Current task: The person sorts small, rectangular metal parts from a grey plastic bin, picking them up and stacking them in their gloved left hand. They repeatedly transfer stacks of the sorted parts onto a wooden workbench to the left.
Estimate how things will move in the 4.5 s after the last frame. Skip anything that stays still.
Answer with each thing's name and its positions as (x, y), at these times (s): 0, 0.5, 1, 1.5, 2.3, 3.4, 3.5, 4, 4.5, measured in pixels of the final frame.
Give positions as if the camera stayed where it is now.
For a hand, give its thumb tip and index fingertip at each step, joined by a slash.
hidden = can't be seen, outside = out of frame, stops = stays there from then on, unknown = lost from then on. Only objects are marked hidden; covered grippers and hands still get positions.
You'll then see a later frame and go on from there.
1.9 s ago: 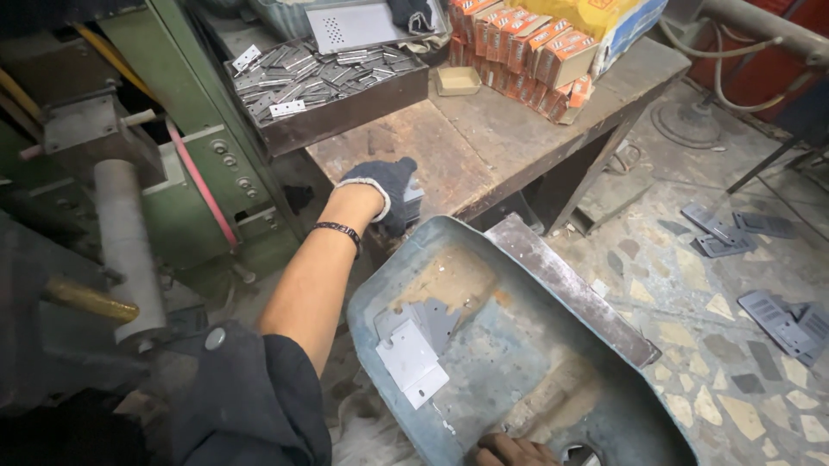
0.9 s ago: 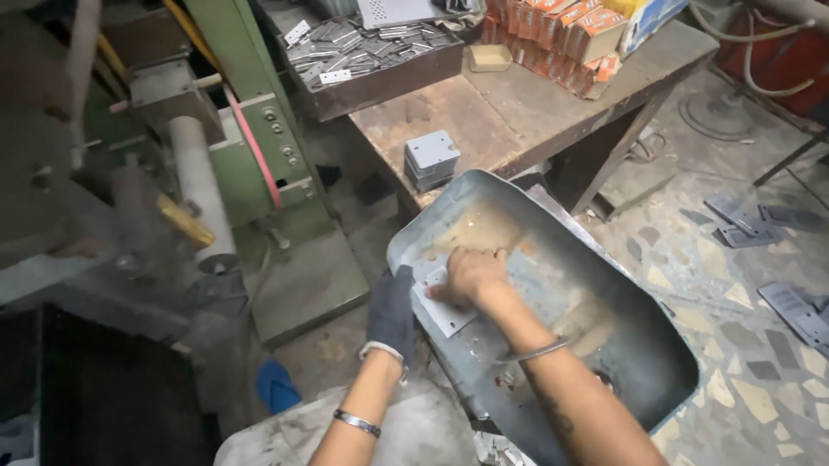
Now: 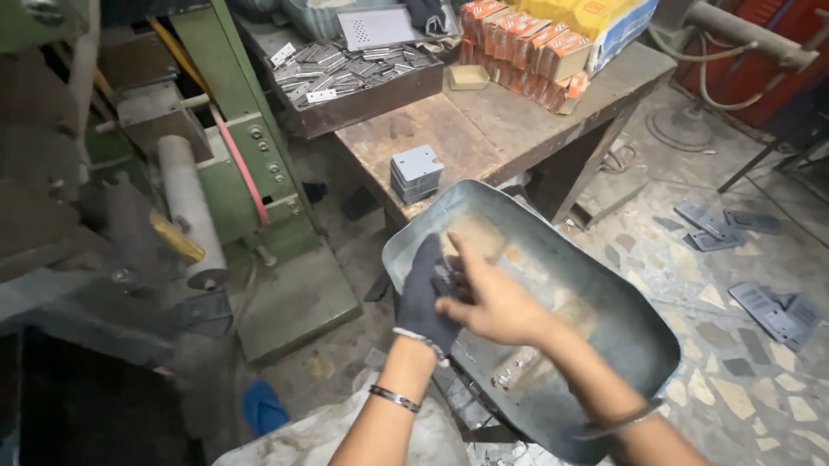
loose bunch of grey metal plates: (449, 281) (444, 297) (446, 303) (455, 308) (459, 304) (450, 309) stops
small bunch of grey metal plates: hidden hidden hidden hidden hidden (513, 248) (503, 251) (508, 264) (516, 267)
left hand: (433, 245)/(450, 247) (424, 259)/(453, 244) (434, 263)/(455, 255) (438, 277)/(462, 268) (461, 304)/(475, 276) (447, 299)/(454, 274) (442, 299)/(453, 275) (434, 297)/(451, 273) (438, 303)/(456, 276)
right hand: (445, 302)/(455, 235) (458, 348)/(434, 241) (445, 347)/(433, 244) (452, 348)/(436, 251) (500, 269)/(501, 264) (519, 248)/(521, 240) (523, 255)/(525, 246) (505, 290)/(489, 272) (521, 268)/(523, 255)

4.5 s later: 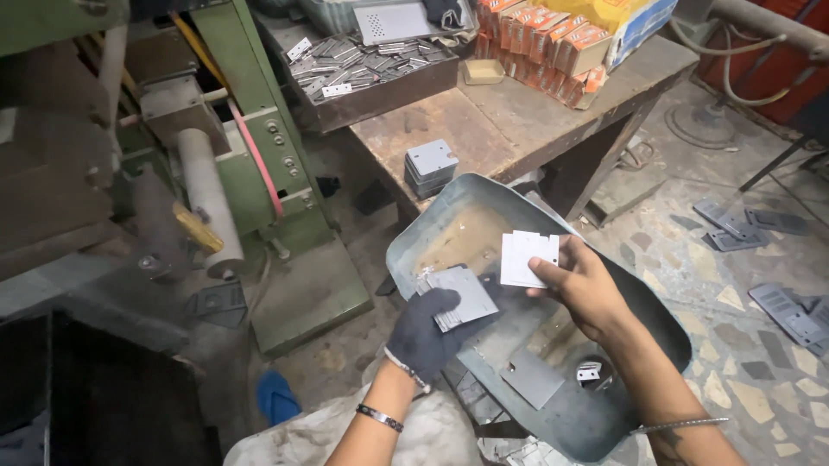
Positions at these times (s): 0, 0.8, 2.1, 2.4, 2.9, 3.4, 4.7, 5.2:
loose bunch of grey metal plates: (459, 298) (454, 289) (447, 285) (448, 298) (454, 290) (447, 304) (442, 288) (449, 285)
small bunch of grey metal plates: (528, 259) (531, 257) (505, 269) (484, 275) (500, 267) (477, 270) (507, 269) (499, 282)
left hand: (450, 293)/(468, 267) (454, 283)/(460, 263) (451, 292)/(453, 263) (457, 288)/(466, 264) (465, 285)/(464, 261) (417, 260)/(460, 265) (434, 285)/(449, 260) (466, 282)/(460, 262)
right hand: (533, 260)/(535, 247) (530, 259)/(520, 244) (505, 260)/(501, 249) (488, 268)/(497, 249) (508, 256)/(495, 247) (501, 261)/(498, 252) (514, 262)/(514, 247) (504, 272)/(501, 257)

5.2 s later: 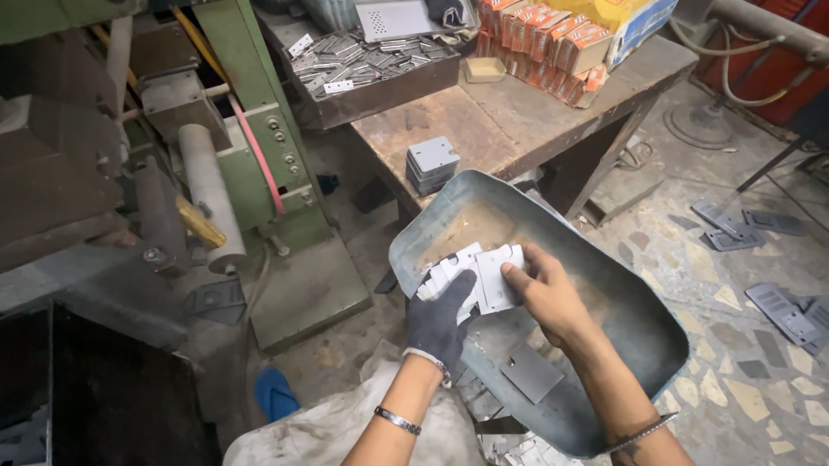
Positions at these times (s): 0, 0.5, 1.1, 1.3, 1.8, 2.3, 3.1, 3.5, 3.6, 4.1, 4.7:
loose bunch of grey metal plates: (451, 280) (448, 287) (460, 300) (454, 292) (464, 288) (476, 296) (460, 277) (448, 271) (452, 273) (457, 275) (442, 276)
small bunch of grey metal plates: (500, 277) (459, 304) (504, 277) (523, 263) (524, 263) (537, 245) (521, 271) (497, 280) (498, 284) (520, 282) (503, 277)
left hand: (468, 277)/(461, 257) (430, 272)/(447, 257) (471, 277)/(476, 266) (442, 278)/(461, 262) (471, 277)/(470, 261) (462, 271)/(484, 260) (474, 289)/(480, 257) (458, 282)/(459, 259) (463, 285)/(460, 263) (462, 281)/(457, 262) (441, 277)/(440, 256)
right hand: (505, 267)/(502, 252) (475, 309)/(464, 291) (509, 266)/(515, 256) (530, 251)/(532, 242) (532, 253)/(528, 241) (558, 243)/(567, 228) (529, 273)/(530, 260) (519, 284)/(504, 271) (519, 284)/(504, 272) (541, 284)/(534, 273) (509, 280)/(514, 267)

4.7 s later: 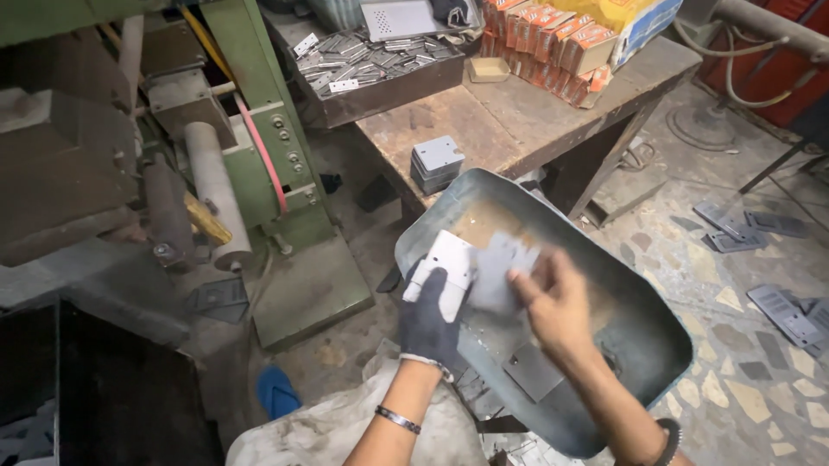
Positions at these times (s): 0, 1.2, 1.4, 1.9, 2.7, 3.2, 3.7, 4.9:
loose bunch of grey metal plates: (442, 272) (445, 264) (447, 265) (445, 267) (449, 269) (458, 268) (452, 260) (473, 277)
small bunch of grey metal plates: (503, 273) (521, 258) (521, 252) (529, 263) (523, 241) (526, 250) (518, 272) (541, 255)
left hand: (441, 274)/(440, 252) (446, 270)/(447, 253) (438, 268)/(443, 251) (437, 269)/(436, 251) (448, 277)/(451, 258) (445, 269)/(451, 249) (462, 263)/(455, 245) (467, 272)/(486, 250)
right hand: (509, 277)/(514, 264) (528, 273)/(531, 259) (527, 266)/(531, 248) (549, 264)/(540, 236) (531, 252)/(531, 241) (532, 255)/(542, 241) (531, 262)/(517, 250) (555, 252)/(546, 220)

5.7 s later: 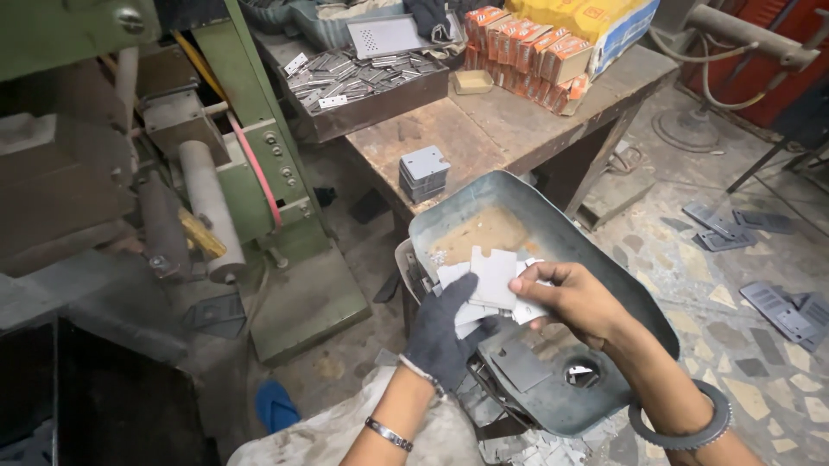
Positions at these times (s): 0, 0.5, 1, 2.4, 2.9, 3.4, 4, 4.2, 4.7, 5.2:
loose bunch of grey metal plates: (466, 293) (448, 295) (453, 284) (478, 305) (452, 288) (467, 288) (502, 271) (491, 277) (465, 285) (467, 297)
small bunch of grey metal plates: (525, 291) (510, 273) (525, 263) (508, 290) (519, 281) (524, 271) (524, 280) (516, 280) (523, 267) (527, 271)
left hand: (467, 275)/(480, 266) (477, 288)/(475, 286) (485, 287)/(479, 275) (478, 305)/(472, 290) (464, 272)/(467, 264) (460, 283)/(477, 260) (511, 278)/(501, 262) (496, 276)/(487, 263) (458, 279)/(470, 260) (448, 267)/(472, 264)
right hand: (512, 289)/(517, 299) (522, 262)/(514, 268) (554, 240)/(541, 247) (524, 271)/(511, 262) (519, 285)/(522, 253) (523, 273)/(529, 239) (522, 274)/(518, 248) (529, 263)/(512, 249) (530, 268)/(518, 256) (536, 261)/(526, 265)

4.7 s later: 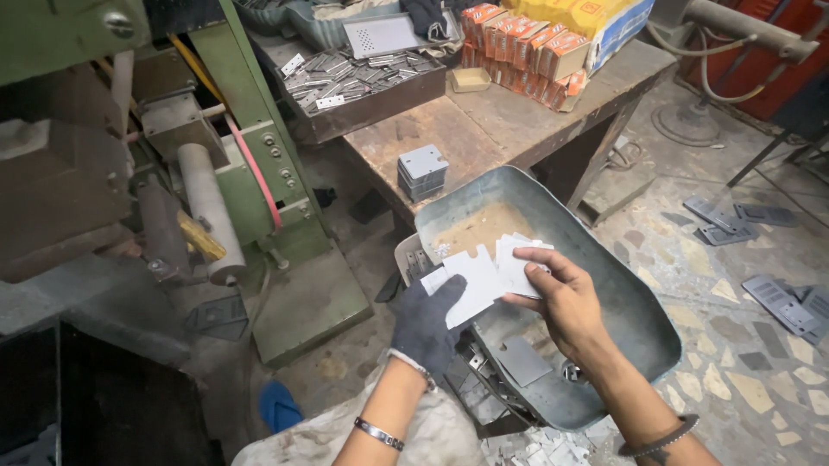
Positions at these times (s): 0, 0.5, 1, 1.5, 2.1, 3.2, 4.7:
loose bunch of grey metal plates: (464, 285) (467, 297) (520, 324) (513, 309) (491, 261) (497, 267) (433, 271)
small bunch of grey metal plates: (522, 265) (526, 270) (547, 256) (533, 259) (538, 266) hidden hidden
left hand: (457, 279)/(469, 259) (447, 266)/(471, 263) (522, 319)/(519, 297) (503, 291)/(537, 285) (487, 263)/(477, 247) (489, 247)/(468, 225) (428, 245)/(428, 229)
right hand: (530, 267)/(517, 255) (536, 259)/(525, 264) (580, 224)/(539, 245) (555, 236)/(525, 252) (518, 261)/(506, 245) (527, 248)/(508, 234) (490, 277)/(493, 273)

